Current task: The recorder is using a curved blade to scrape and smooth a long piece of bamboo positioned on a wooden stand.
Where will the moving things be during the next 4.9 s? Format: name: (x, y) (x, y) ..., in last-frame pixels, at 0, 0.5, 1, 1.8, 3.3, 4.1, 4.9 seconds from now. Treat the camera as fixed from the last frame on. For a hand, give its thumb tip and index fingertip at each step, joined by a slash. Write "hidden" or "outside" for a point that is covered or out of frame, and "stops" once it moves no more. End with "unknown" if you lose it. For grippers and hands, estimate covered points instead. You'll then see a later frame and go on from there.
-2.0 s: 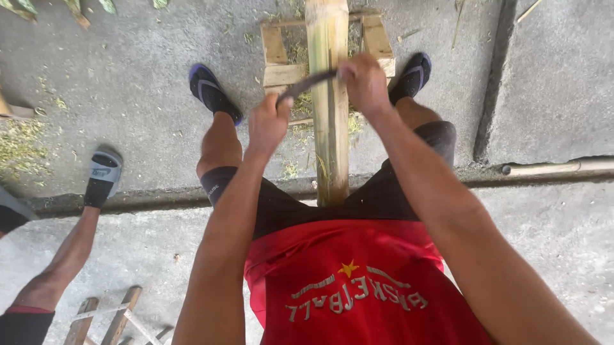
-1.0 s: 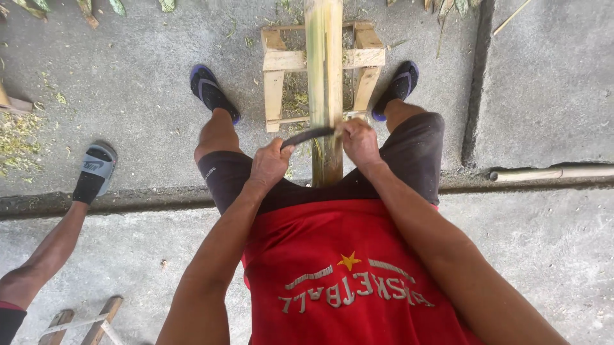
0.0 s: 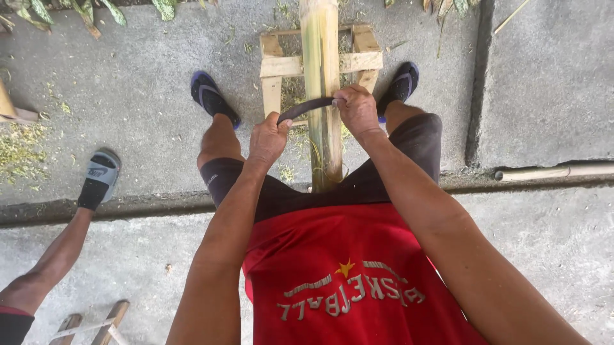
curved metal blade: (303, 106) (310, 153) (307, 121) (307, 143) (319, 161) (223, 141) (231, 134)
left hand: (290, 119)/(281, 121) (296, 161)/(288, 162) (292, 135)/(284, 135) (293, 157)/(286, 157) (304, 170)/(295, 171) (234, 167)/(236, 170) (241, 159)/(242, 163)
right hand: (336, 100)/(337, 99) (346, 148)/(344, 153) (340, 112)/(341, 114) (340, 132)/(338, 134) (346, 164)/(354, 149) (320, 188)/(337, 153) (325, 171)/(324, 142)

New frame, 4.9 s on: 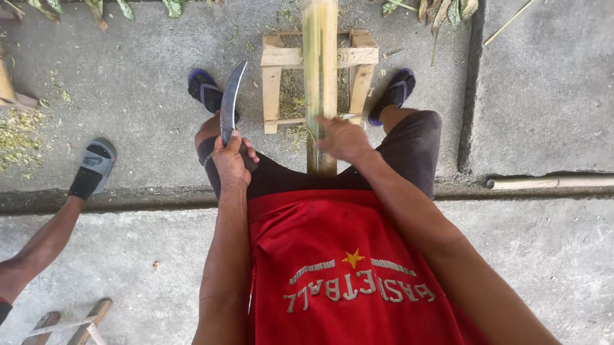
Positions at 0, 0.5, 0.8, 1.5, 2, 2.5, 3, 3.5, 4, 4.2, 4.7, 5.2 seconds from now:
curved metal blade: (228, 103) (224, 105) (222, 104) (247, 79) (283, 22) (286, 14) (289, 32) (294, 76) (294, 47) (294, 22) (295, 55) (296, 99)
long thick bamboo pole: (320, 84) (318, 82) (316, 84) (319, 61) stops
left hand: (237, 129)/(237, 133) (234, 129)/(235, 133) (231, 130)/(231, 135) (245, 106)/(248, 108) (271, 41)/(272, 51) (276, 30)/(275, 40) (281, 49)/(277, 57) (285, 90)/(283, 98) (283, 61)/(281, 68) (282, 34)/(279, 41) (285, 66)/(280, 70) (288, 111)/(279, 118)
right hand: (316, 147)/(315, 121) (317, 153)/(324, 154) (322, 155)/(323, 157) (353, 94)/(353, 81) (326, 6)/outside outside (324, 10)/(325, 12) (332, 58)/(332, 65) (335, 26)/(333, 35) (337, 1)/(332, 8) (336, 43)/(334, 46) (335, 91)/(333, 93)

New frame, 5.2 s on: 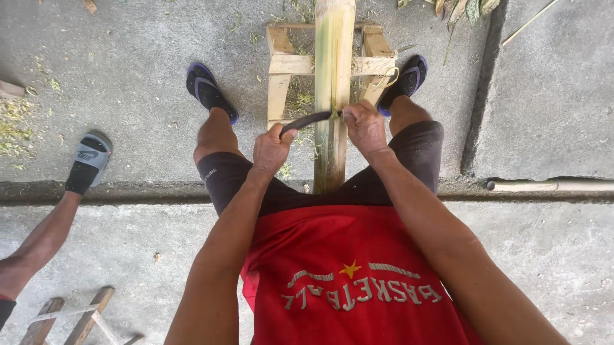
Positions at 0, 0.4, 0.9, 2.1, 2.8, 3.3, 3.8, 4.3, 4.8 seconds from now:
curved metal blade: (305, 120) (316, 133) (305, 58) (304, 102) (302, 49) (304, 109) (309, 41) (306, 114) (311, 72)
left hand: (296, 132)/(287, 137) (305, 146)/(290, 150) (288, 78)/(282, 91) (290, 117)/(285, 122) (292, 69)/(291, 74) (293, 123)/(288, 129) (296, 57)/(290, 66) (294, 127)/(287, 132) (297, 86)/(289, 91)
right hand: (348, 113)/(346, 115) (335, 139)/(337, 122) (352, 48)/(350, 40) (342, 92)/(343, 90) (336, 15)/(338, 23) (341, 96)/(342, 94) (351, 21)/(349, 24) (344, 106)/(346, 104) (350, 63)/(349, 62)

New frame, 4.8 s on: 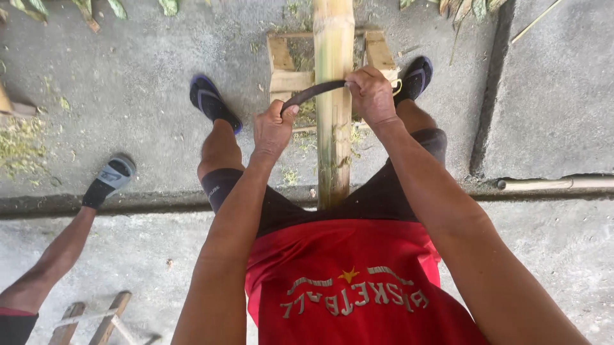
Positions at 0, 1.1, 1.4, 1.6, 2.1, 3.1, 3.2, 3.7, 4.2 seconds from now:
curved metal blade: (311, 92) (307, 120) (302, 110) (303, 67) (308, 82) (308, 87) (310, 81) (305, 139) (314, 107)
left hand: (297, 107)/(288, 112) (294, 135)/(290, 141) (292, 124)/(288, 129) (295, 86)/(293, 94) (295, 100)/(292, 108) (302, 98)/(303, 112) (302, 93)/(302, 108) (297, 143)/(292, 156) (306, 121)/(297, 131)
right hand: (350, 81)/(349, 81) (342, 111)/(340, 110) (342, 97)/(336, 93) (346, 39)/(343, 42) (350, 64)/(349, 66) (340, 69)/(339, 73) (339, 62)/(339, 63) (336, 125)/(335, 126) (346, 103)/(347, 100)

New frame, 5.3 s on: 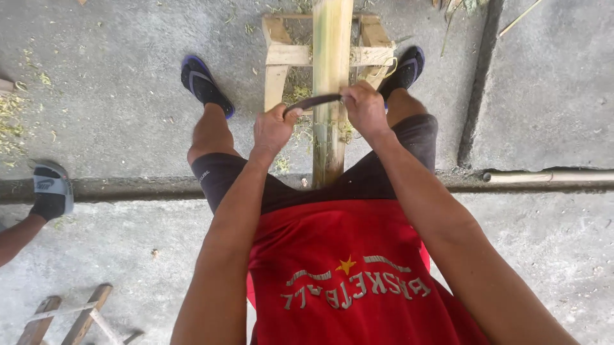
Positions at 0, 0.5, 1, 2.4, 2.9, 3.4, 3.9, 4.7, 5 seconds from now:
curved metal blade: (312, 102) (312, 124) (310, 122) (307, 104) (305, 83) (315, 111) (312, 94) (316, 80) (313, 97)
left hand: (301, 114)/(292, 124) (302, 128)/(290, 133) (303, 129)/(294, 131) (296, 114)/(291, 122) (297, 100)/(294, 112) (301, 120)/(299, 128) (301, 106)/(296, 117) (302, 92)/(298, 104) (304, 109)/(300, 121)
right hand: (346, 97)/(344, 97) (346, 117)/(344, 115) (347, 117)/(344, 115) (339, 95)/(337, 93) (342, 76)/(337, 78) (352, 97)/(341, 92) (347, 79)/(345, 80) (362, 60)/(351, 62) (348, 82)/(341, 77)

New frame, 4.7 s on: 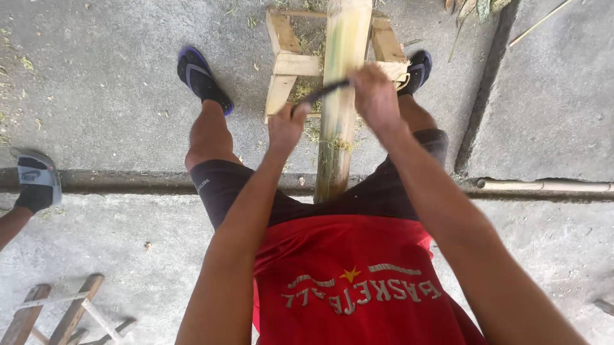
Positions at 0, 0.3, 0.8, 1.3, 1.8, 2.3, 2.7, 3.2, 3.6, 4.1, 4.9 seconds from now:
curved metal blade: (319, 94) (316, 111) (324, 61) (318, 139) (324, 61) (322, 110) (327, 49) (318, 143) (322, 64) (320, 69) (324, 77)
left hand: (305, 105)/(300, 116) (306, 122)/(301, 133) (313, 78)/(311, 89) (308, 148)/(301, 156) (317, 76)/(317, 86) (311, 124)/(307, 133) (318, 67)/(316, 79) (308, 152)/(300, 161) (313, 89)/(315, 98) (311, 98)/(311, 110) (312, 91)/(311, 98)
right hand: (364, 78)/(354, 79) (351, 98)/(344, 94) (358, 39)/(356, 41) (354, 134)/(349, 128) (358, 36)/(353, 38) (354, 95)/(351, 96) (361, 28)/(361, 29) (353, 133)/(349, 130) (354, 38)/(354, 47) (351, 48)/(353, 54) (365, 55)/(357, 58)

